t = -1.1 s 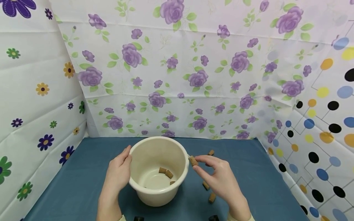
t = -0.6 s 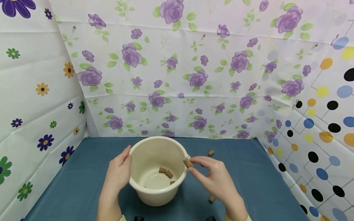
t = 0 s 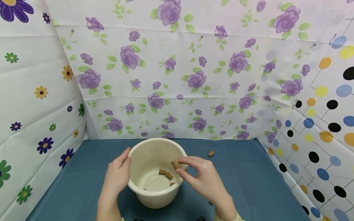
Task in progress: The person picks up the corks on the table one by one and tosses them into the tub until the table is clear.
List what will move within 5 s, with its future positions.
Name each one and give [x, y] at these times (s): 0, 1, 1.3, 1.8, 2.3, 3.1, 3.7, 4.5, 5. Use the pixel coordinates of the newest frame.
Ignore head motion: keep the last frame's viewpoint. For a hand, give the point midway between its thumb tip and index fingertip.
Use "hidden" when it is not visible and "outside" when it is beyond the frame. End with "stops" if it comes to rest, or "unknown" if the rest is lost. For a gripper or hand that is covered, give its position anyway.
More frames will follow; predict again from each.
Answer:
brown cork: [176, 165] [171, 168] [170, 168] [167, 171] [161, 179] stops
right hand: [174, 165] [169, 168] [168, 168] [166, 171] [165, 170] [168, 169] [171, 168] [181, 169] [190, 169]

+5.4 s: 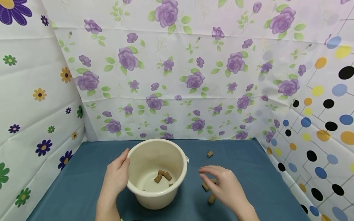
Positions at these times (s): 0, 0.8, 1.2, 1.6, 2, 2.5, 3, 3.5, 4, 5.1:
right hand: [196, 172] [202, 172] [204, 172] [208, 171] [209, 171] [209, 172] [211, 176] [211, 176] [210, 180] [210, 194]

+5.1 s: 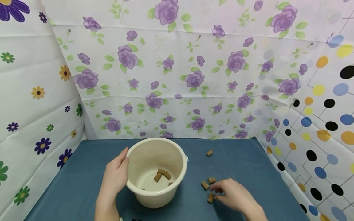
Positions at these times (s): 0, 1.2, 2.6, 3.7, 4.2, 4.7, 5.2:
brown cork: [211, 198] [210, 199] [211, 196] [214, 188] [213, 182] [211, 177] [210, 174]
right hand: [209, 193] [210, 195] [210, 195] [211, 189] [211, 184] [209, 178] [208, 175]

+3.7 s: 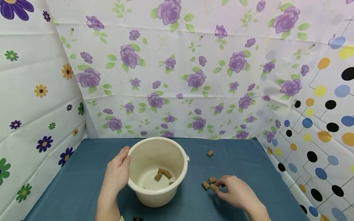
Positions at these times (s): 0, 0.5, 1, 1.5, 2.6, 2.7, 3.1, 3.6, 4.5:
brown cork: [215, 188] [214, 182] [212, 177] [211, 174] [197, 160] [193, 158] [179, 161] [170, 165] hidden
right hand: [211, 189] [211, 184] [209, 177] [209, 175] [194, 161] [191, 160] [177, 160] [169, 164] [168, 165]

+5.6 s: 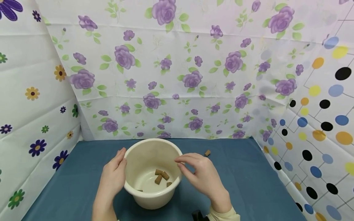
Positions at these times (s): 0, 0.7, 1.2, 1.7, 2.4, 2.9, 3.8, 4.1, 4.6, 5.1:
right hand: [174, 162] [185, 163] [193, 164] [201, 167] [208, 165] [209, 166] [210, 167] [210, 170] [207, 175] [204, 177]

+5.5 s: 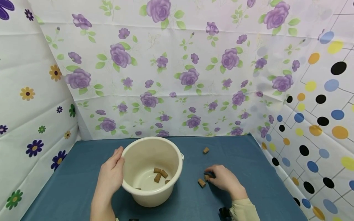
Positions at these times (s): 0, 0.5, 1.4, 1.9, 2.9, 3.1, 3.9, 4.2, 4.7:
brown cork: [207, 177] [207, 177] [208, 177] [210, 176] [211, 170] [211, 169] [207, 163] [206, 162] [202, 163]
right hand: [202, 175] [204, 176] [204, 177] [205, 175] [207, 171] [206, 169] [204, 164] [203, 162] [200, 163]

